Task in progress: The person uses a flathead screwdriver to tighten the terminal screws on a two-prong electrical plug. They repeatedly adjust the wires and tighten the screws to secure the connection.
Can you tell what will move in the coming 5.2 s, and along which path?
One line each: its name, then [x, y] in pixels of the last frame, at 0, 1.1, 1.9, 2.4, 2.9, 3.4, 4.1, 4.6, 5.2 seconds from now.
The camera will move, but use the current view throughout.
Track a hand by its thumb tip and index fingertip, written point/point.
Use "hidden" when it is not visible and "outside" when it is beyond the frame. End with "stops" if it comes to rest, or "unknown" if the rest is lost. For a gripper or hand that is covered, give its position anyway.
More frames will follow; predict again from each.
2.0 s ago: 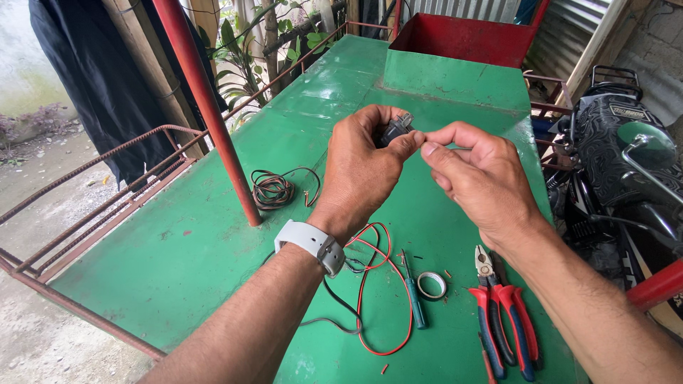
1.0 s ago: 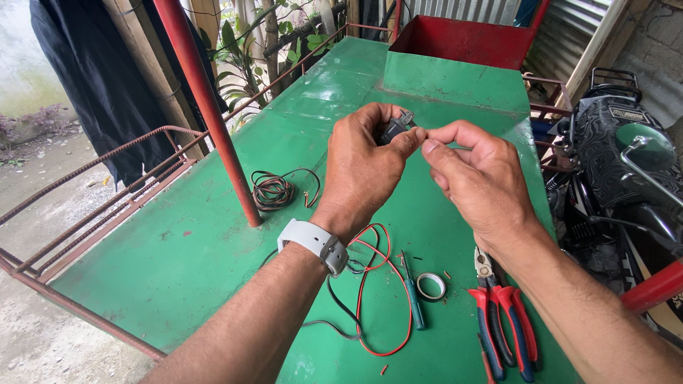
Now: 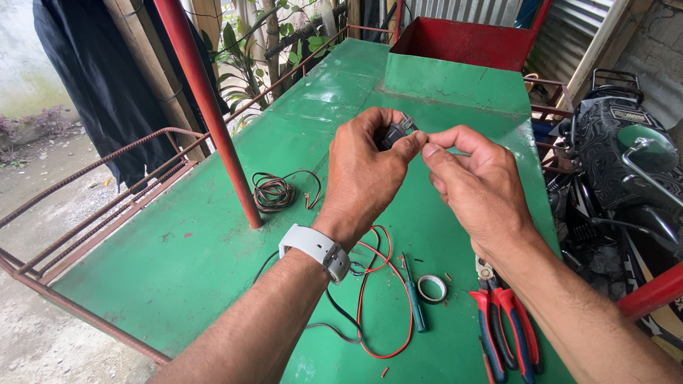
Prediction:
black two-prong plug with cord: [395, 133] [398, 133] [394, 132] [395, 131] [398, 131] [397, 132] [395, 136] [387, 137] [377, 137]
knife-like metal blade tool with gray handle: [457, 153] hidden [455, 156] [455, 157] [455, 157] [455, 155] [455, 157] [448, 155] [436, 155]
left hand: [421, 135]/[405, 135] [424, 143]/[413, 131] [421, 140]/[409, 134] [422, 139]/[410, 131] [421, 137]/[409, 138] [424, 135]/[408, 136] [423, 139]/[407, 137] [414, 139]/[399, 138] [401, 140]/[386, 141]
right hand: [426, 148]/[417, 150] [432, 158]/[427, 165] [421, 153]/[415, 158] [424, 154]/[418, 160] [425, 153]/[419, 160] [427, 151]/[419, 156] [423, 154]/[417, 161] [415, 152]/[409, 160] [406, 153]/[399, 159]

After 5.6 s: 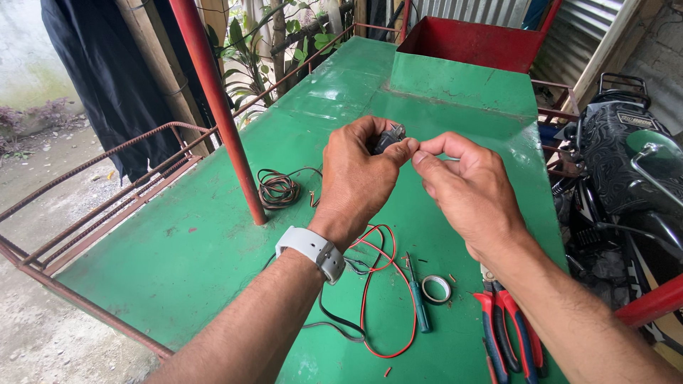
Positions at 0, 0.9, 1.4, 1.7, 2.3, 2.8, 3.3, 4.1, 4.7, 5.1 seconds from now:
black two-prong plug with cord: [388, 138] [392, 137] [389, 136] [383, 135] [370, 123] [378, 129] [367, 130] [387, 127] [403, 124] [397, 118]
knife-like metal blade tool with gray handle: [447, 158] [452, 158] [429, 134] [430, 140] [430, 146] [427, 158] [422, 168] [437, 136] [442, 144] [440, 146]
left hand: [413, 140]/[398, 143] [416, 141]/[402, 142] [413, 137]/[398, 142] [418, 130]/[410, 145] [408, 112]/[402, 131] [415, 127]/[411, 141] [401, 124]/[400, 143] [403, 131]/[409, 135] [425, 135]/[407, 128] [422, 126]/[416, 111]
right hand: [415, 154]/[409, 162] [418, 154]/[412, 161] [430, 146]/[426, 143] [426, 151]/[429, 152] [432, 159]/[432, 162] [413, 167]/[416, 166] [408, 182]/[407, 173] [440, 154]/[422, 156] [454, 153]/[426, 167] [453, 156]/[427, 172]

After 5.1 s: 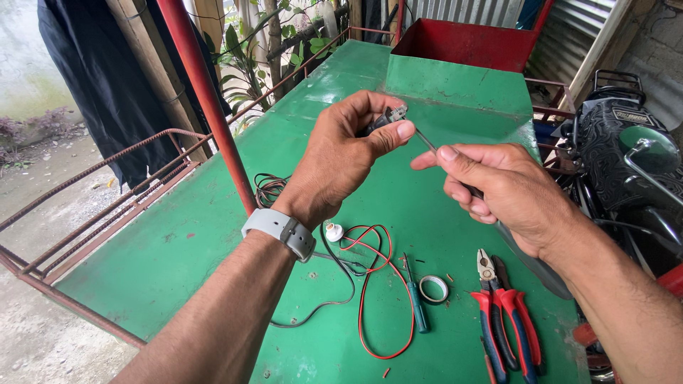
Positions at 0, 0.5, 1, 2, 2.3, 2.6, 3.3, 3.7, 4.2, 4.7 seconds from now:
knife-like metal blade tool with gray handle: [430, 145] [425, 145] [425, 149] [421, 139] [420, 139] [419, 138] [418, 138] [419, 138] [428, 129] [421, 147]
left hand: [411, 125]/[405, 111] [415, 116]/[404, 120] [415, 123]/[404, 127] [417, 111]/[397, 120] [416, 113]/[392, 121] [420, 112]/[399, 126] [416, 106]/[410, 117] [420, 113]/[395, 123] [394, 102]/[402, 111] [401, 121]/[400, 123]
right hand: [443, 154]/[419, 171] [435, 151]/[413, 172] [438, 155]/[414, 179] [425, 153]/[413, 151] [425, 153]/[410, 157] [422, 150]/[410, 149] [424, 150]/[411, 153] [426, 152]/[419, 146] [440, 142]/[422, 156] [430, 154]/[418, 174]

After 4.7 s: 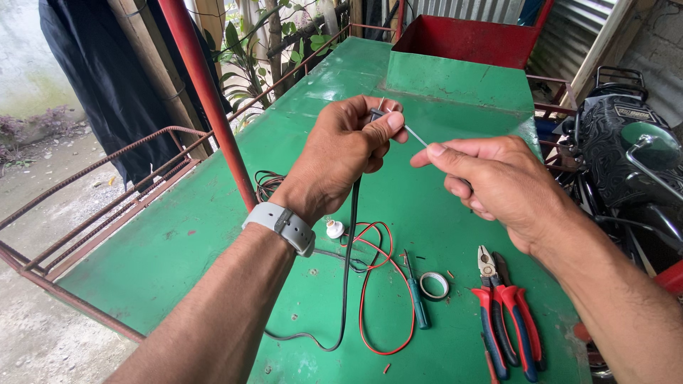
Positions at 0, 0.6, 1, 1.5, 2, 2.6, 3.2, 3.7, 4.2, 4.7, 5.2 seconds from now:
black two-prong plug with cord: [377, 116] [376, 119] [377, 118] [378, 123] [382, 119] [385, 121] [385, 121] [384, 121] [386, 121] [387, 121] [388, 127]
left hand: [401, 114]/[400, 117] [409, 115]/[400, 125] [410, 118]/[399, 127] [410, 119]/[399, 135] [413, 113]/[408, 132] [416, 116]/[409, 133] [414, 118]/[408, 138] [410, 116]/[403, 143] [413, 117]/[406, 143] [415, 114]/[407, 143] [416, 126]/[408, 145]
right hand: [431, 148]/[418, 168] [430, 150]/[418, 155] [434, 150]/[424, 167] [433, 154]/[426, 162] [434, 147]/[424, 165] [435, 155]/[427, 162] [433, 153]/[427, 156] [430, 150]/[429, 157] [431, 150]/[430, 157] [438, 154]/[436, 154] [435, 156]/[427, 165]

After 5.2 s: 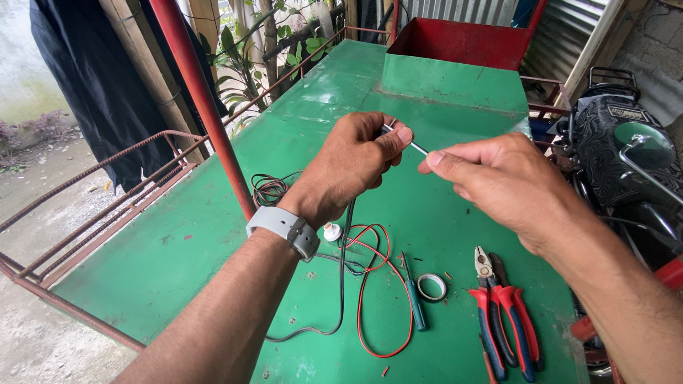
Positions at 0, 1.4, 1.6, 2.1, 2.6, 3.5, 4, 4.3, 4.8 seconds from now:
knife-like metal blade tool with gray handle: [422, 150] [428, 132] [422, 138] [428, 133] [424, 143] stops
left hand: [412, 129]/[405, 147] [385, 116]/[402, 143] [384, 109]/[398, 141] [379, 106]/[400, 129] [403, 113]/[406, 136] [408, 117]/[412, 141] [408, 115]/[410, 139] stops
right hand: [432, 159]/[424, 168] [444, 146]/[429, 157] [440, 152]/[423, 162] [438, 144]/[425, 168] [433, 147]/[420, 170] [435, 152]/[425, 170] [434, 151]/[426, 168] [437, 150]/[429, 167] [440, 152]/[426, 166]

